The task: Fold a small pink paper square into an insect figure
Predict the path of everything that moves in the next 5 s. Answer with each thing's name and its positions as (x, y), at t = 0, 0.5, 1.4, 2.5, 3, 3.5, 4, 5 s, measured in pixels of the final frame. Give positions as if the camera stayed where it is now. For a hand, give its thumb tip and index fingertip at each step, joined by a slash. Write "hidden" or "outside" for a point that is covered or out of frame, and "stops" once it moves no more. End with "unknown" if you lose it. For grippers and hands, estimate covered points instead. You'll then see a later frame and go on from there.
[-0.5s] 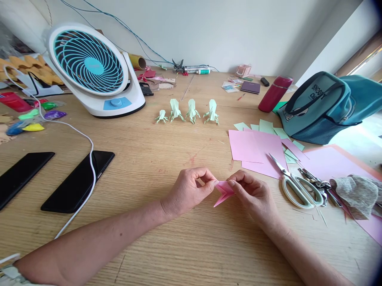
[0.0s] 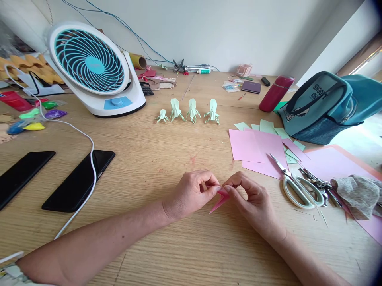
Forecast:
folded pink paper figure: (221, 198) (222, 176) (220, 187) (224, 189) (224, 189) (220, 197) (219, 199) (220, 181)
left hand: (220, 187)/(217, 192) (221, 175)/(216, 179) (226, 182)/(218, 188) (226, 183)/(222, 188) (225, 184)/(222, 184) (229, 186)/(223, 191) (226, 186)/(219, 192) (223, 174)/(216, 182)
right hand: (226, 186)/(227, 194) (228, 181)/(223, 179) (220, 190)/(225, 199) (216, 196)/(222, 208) (214, 196)/(228, 210) (219, 190)/(224, 211) (223, 188)/(230, 209) (216, 191)/(217, 208)

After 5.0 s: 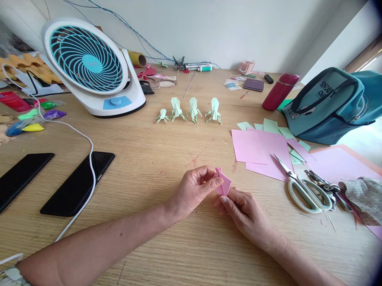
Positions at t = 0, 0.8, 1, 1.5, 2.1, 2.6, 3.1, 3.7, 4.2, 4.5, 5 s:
left hand: (227, 178)/(218, 186) (221, 174)/(212, 184) (220, 174)/(212, 184) (219, 172)/(210, 182) (218, 168)/(209, 178) (224, 168)/(213, 177) (225, 174)/(216, 182) (227, 179)/(223, 184) (226, 177)/(221, 177) (227, 180)/(226, 185) (231, 187)/(226, 187)
right hand: (219, 196)/(219, 213) (221, 195)/(220, 213) (221, 192)/(221, 211) (214, 194)/(219, 214) (213, 208)/(229, 221) (238, 180)/(238, 183) (231, 189)/(228, 183) (233, 189)/(230, 186) (233, 188)/(229, 187) stops

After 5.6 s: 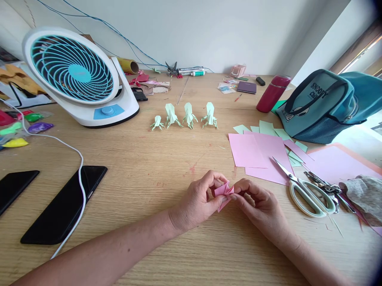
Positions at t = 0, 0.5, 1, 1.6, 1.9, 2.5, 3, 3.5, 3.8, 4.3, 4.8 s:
left hand: (232, 197)/(228, 187) (234, 196)/(227, 199) (230, 195)/(226, 197) (231, 195)/(222, 200) (231, 193)/(223, 200) (232, 191)/(223, 198) (231, 188)/(226, 202) (231, 199)/(220, 205) (231, 203)/(216, 210) (234, 204)/(220, 210) (237, 201)/(216, 207)
right hand: (230, 196)/(233, 200) (228, 198)/(233, 196) (230, 195)/(231, 194) (227, 198)/(228, 196) (229, 196)/(230, 194) (226, 199)/(225, 191) (227, 196)/(226, 191) (229, 196)/(232, 191) (232, 196)/(235, 201) (233, 193)/(235, 197) (235, 193)/(235, 197)

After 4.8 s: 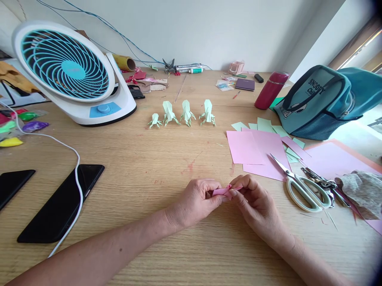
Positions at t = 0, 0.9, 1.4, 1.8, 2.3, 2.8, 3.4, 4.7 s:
folded pink paper figure: (223, 191) (224, 186) (225, 187) (226, 188) (224, 187) (224, 188) (223, 189) (218, 205)
left hand: (234, 197)/(213, 203) (231, 189)/(222, 194) (230, 189)/(221, 196) (231, 190)/(222, 198) (231, 188)/(222, 196) (231, 189)/(219, 198) (231, 191)/(216, 197) (229, 195)/(222, 199)
right hand: (232, 190)/(232, 193) (225, 194)/(228, 199) (225, 196)/(231, 201) (224, 197)/(230, 202) (224, 197)/(229, 202) (224, 198)/(231, 202) (224, 198)/(231, 204) (221, 203)/(227, 211)

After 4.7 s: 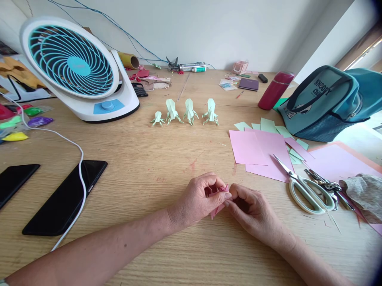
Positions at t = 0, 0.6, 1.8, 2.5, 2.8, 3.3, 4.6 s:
folded pink paper figure: (220, 204) (217, 208) (230, 190) (226, 190) (224, 190) stops
left hand: (232, 194)/(224, 198) (225, 181)/(221, 187) (228, 189)/(228, 191) (226, 184)/(223, 188) (224, 185)/(225, 180) (226, 185)/(223, 185) (231, 189)/(218, 191)
right hand: (223, 202)/(229, 211) (223, 209)/(229, 218) (232, 189)/(236, 198) (229, 188)/(232, 200) (228, 189)/(232, 201) (228, 189)/(232, 201) (222, 193)/(228, 202)

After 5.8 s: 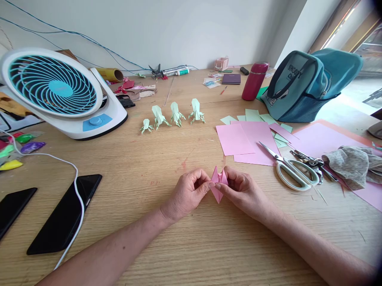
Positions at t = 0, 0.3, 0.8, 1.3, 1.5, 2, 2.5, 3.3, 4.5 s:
folded pink paper figure: (218, 185) (219, 185) (217, 188) (215, 192) (215, 193) (214, 196) (222, 185) (216, 184) (215, 183)
left hand: (217, 182)/(208, 189) (218, 183)/(211, 187) (217, 182)/(212, 190) (213, 179)/(208, 185) (213, 178)/(209, 185) (210, 177)/(204, 187) (217, 180)/(214, 187) (213, 180)/(210, 188) (218, 181)/(210, 189)
right hand: (213, 184)/(226, 191) (214, 185)/(228, 191) (212, 187)/(227, 195) (211, 189)/(226, 199) (211, 190)/(226, 200) (211, 193)/(225, 203) (216, 183)/(227, 190) (217, 180)/(222, 191) (214, 184)/(218, 188)

